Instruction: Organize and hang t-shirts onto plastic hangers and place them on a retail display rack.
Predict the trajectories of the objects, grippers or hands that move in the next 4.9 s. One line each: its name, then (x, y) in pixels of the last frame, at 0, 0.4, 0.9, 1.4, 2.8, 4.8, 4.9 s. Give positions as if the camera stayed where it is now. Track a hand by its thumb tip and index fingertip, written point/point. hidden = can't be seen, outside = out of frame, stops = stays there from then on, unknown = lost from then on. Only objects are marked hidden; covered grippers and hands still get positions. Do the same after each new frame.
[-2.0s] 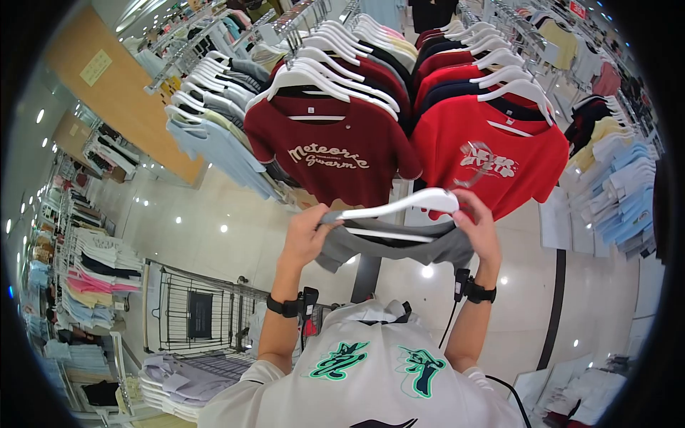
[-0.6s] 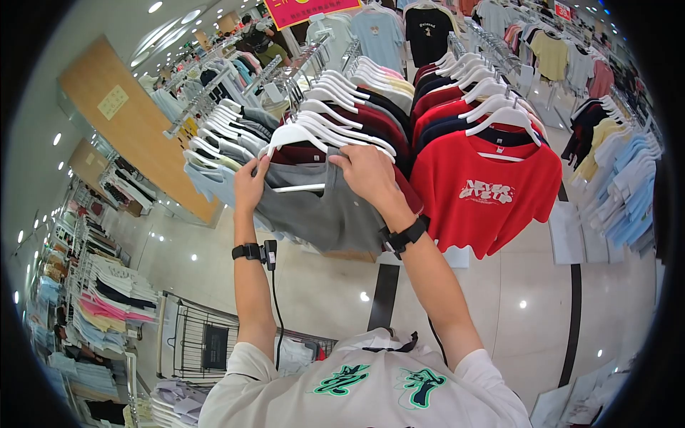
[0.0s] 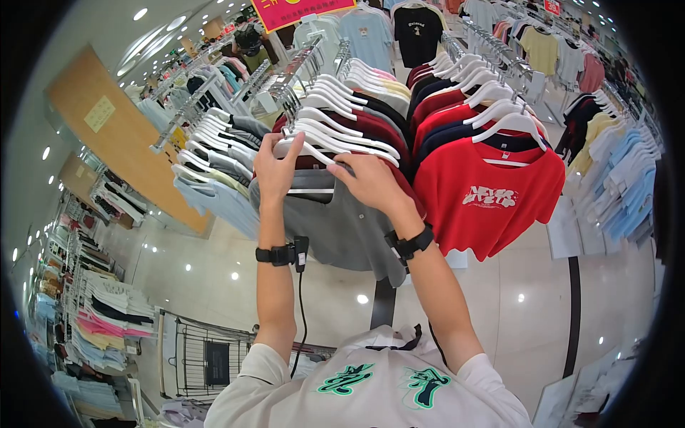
dark gray t-shirt on a white hanger: (332, 223) (335, 210) (334, 204) stops
light gray 'Meteoric Swarm' t-shirt: hidden hidden hidden hidden (255, 383) (204, 388) (194, 385)
white plastic hanger: hidden (352, 121) (340, 131) (331, 133) (446, 216) (356, 311) (356, 311)
left hand: (302, 133)/(286, 136) (307, 116)/(294, 123) (302, 115)/(287, 111) (304, 121)/(282, 112) (256, 301)/(242, 294) (223, 409)/(217, 401) (244, 411)/(236, 403)
right hand: (330, 166)/(337, 166) (331, 147)/(331, 138) (374, 136)/(379, 134) (363, 134)/(370, 135) (448, 222)/(439, 223) (364, 298)/(369, 302) (366, 299)/(370, 303)

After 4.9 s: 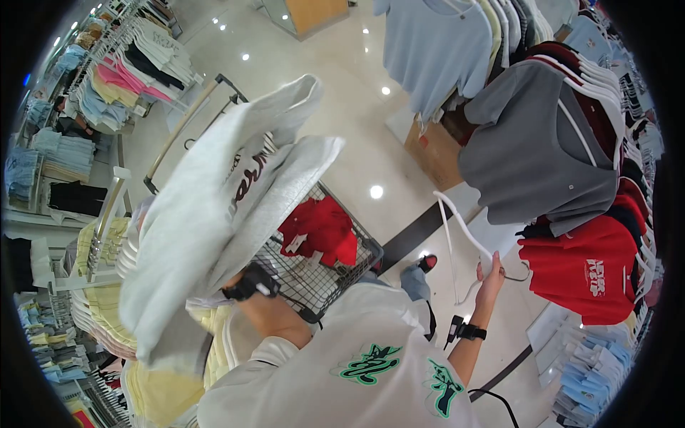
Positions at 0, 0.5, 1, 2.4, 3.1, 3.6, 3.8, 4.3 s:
light gray 'Meteoric Swarm' t-shirt: (225, 209) (462, 278) (496, 284) (524, 286) (524, 276) (528, 261) (516, 252) (511, 224)
white plastic hanger: (473, 251) (520, 282) (573, 331) (595, 331) (567, 301) (563, 288) (551, 294) (558, 290)
left hand: (314, 309)/(309, 291) (449, 283)/(461, 267) (542, 306)/(547, 289) (566, 314)/(574, 294) (568, 292)/(569, 279) (583, 257)/(583, 246) (579, 224)/(576, 216) (556, 192)/(552, 189)
right hand: (496, 254)/(488, 256) (524, 289)/(514, 286) (576, 353)/(571, 343) (599, 343)/(598, 339) (583, 313)/(572, 311) (579, 301)/(564, 305) (571, 299)/(553, 304) (578, 301)/(559, 301)

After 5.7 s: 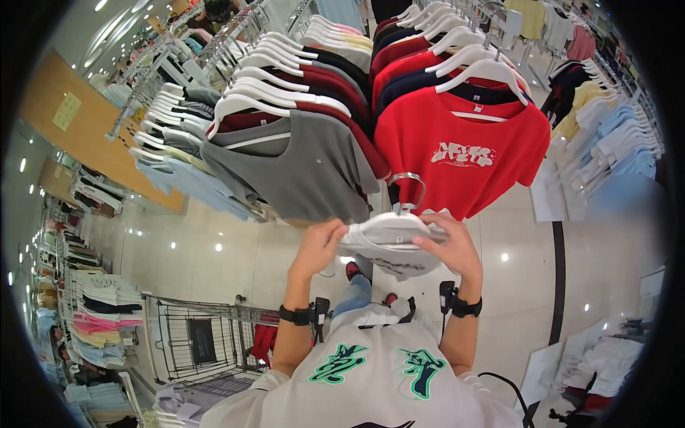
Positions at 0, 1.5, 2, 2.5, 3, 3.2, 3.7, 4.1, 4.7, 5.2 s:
light gray 'Meteoric Swarm' t-shirt: (394, 248) (276, 188) (286, 184) (291, 175) stops
white plastic hanger: (394, 221) (230, 126) (253, 115) stops
white plastic hanger: hidden (282, 83) (282, 83) (275, 86) (271, 81) (269, 59) (402, 174) (414, 211) (374, 261) (335, 298)
left hand: (346, 228)/(340, 231) (189, 137)/(197, 146) (246, 80)/(225, 77) (244, 87)/(221, 78) (244, 89)/(221, 79) (244, 88)/(221, 79) (246, 83)/(222, 77) (250, 86)/(221, 75) (251, 337)/(250, 336) (288, 354)/(286, 356)
right hand: (416, 235)/(420, 219) (268, 135)/(268, 132) (279, 126)/(282, 122) (325, 105)/(329, 99) (324, 78)/(325, 88) (351, 68)/(347, 78) (413, 180)/(415, 187) (449, 212)/(439, 222) (388, 247)/(392, 263) (351, 286)/(358, 300)

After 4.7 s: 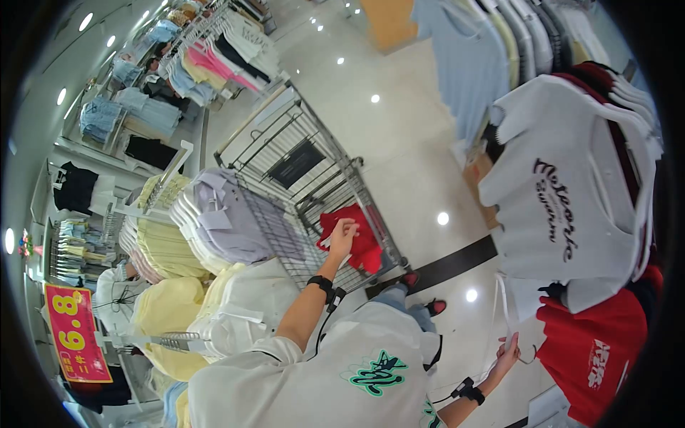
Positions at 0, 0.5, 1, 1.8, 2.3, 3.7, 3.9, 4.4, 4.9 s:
red 'You Are Better' t-shirt: (353, 235) (353, 235) (352, 224) (354, 221) (352, 216) (576, 368) (552, 382) (540, 399) (557, 388)
white plastic hanger: (506, 326) (457, 306) (453, 305) (441, 306) (464, 305) (567, 326) (542, 322) (521, 338) (527, 375)
left hand: (354, 226)/(352, 222) (351, 253)/(346, 250) (355, 230)/(350, 224) (356, 229)/(350, 219) (343, 198)/(343, 199) (571, 315)/(577, 297) (569, 326)/(572, 316) (553, 328)/(552, 328) (537, 263)/(540, 251)
right hand: (519, 326)/(504, 335) (473, 311)/(460, 322) (469, 311)/(457, 323) (453, 312)/(444, 324) (478, 307)/(464, 317) (533, 321)/(554, 308) (511, 321)/(528, 305) (497, 330)/(520, 312) (526, 345)/(522, 344)

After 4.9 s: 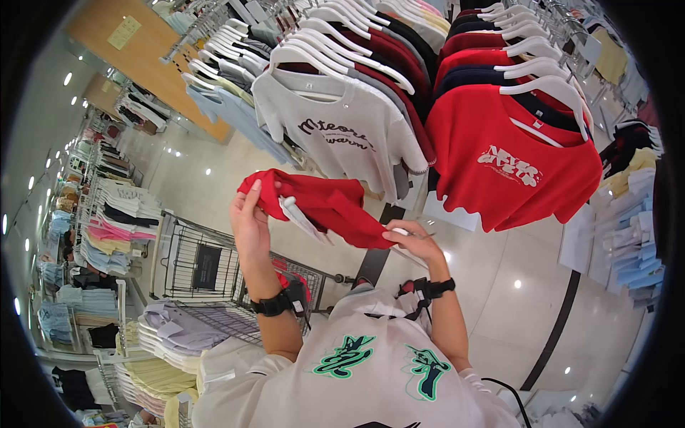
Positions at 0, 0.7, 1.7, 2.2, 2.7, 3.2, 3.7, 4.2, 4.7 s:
red 'You Are Better' t-shirt: (319, 205) (327, 212) (340, 211) (318, 238) (301, 222) (287, 231) (295, 221) (254, 212) (278, 216)
white plastic hanger: (405, 241) (329, 184) (365, 193) (359, 241) (359, 240) (265, 202) (276, 208) (334, 197) (301, 185)
left hand: (252, 179)/(260, 174) (303, 202)/(303, 184) (297, 213)/(300, 215) (271, 205)/(279, 203) (272, 207)/(281, 207) (281, 199)/(289, 198) (263, 186)/(267, 182) (248, 176)/(255, 172) (239, 181)/(247, 175)
right hand: (389, 228)/(390, 232) (346, 193)/(342, 196) (382, 204)/(375, 202) (361, 244)/(361, 248) (357, 243)/(354, 245) (294, 221)/(282, 210) (302, 216)/(296, 217) (383, 210)/(362, 208) (335, 200)/(321, 208)

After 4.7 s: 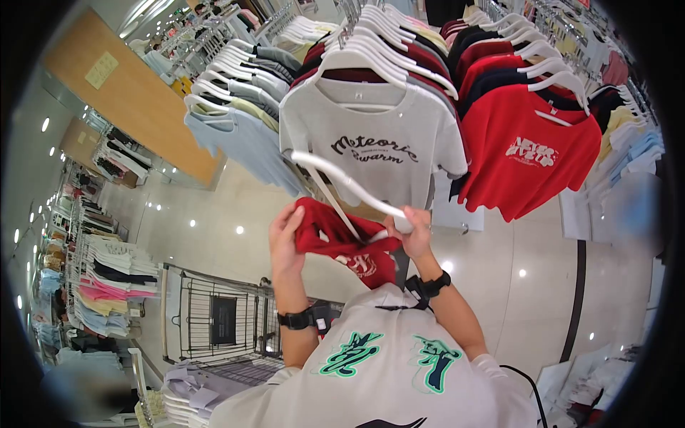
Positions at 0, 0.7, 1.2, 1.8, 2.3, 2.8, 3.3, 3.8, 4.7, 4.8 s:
red 'You Are Better' t-shirt: (348, 244) (358, 253) (401, 262) (374, 238) (363, 160) (369, 158) (371, 144) (377, 132) (361, 128) (357, 130)
white plastic hanger: (369, 205) (384, 248) (404, 250) (384, 174) (343, 63) (352, 72) (350, 62) (357, 56) (346, 65) (345, 62)
left hand: (295, 210)/(301, 203) (338, 239)/(340, 231) (362, 256)/(358, 252) (301, 189)/(298, 187) (277, 106)/(279, 109) (312, 96)/(310, 95) (360, 51)/(340, 49) (369, 39)/(347, 32) (360, 41)/(343, 33) (359, 41)/(342, 33)
right hand: (412, 214)/(392, 227) (397, 241)/(399, 244) (418, 235)/(418, 238) (443, 193)/(443, 189) (411, 86)/(412, 91) (391, 88)/(400, 96) (375, 67)/(383, 69) (367, 67)/(375, 70) stops

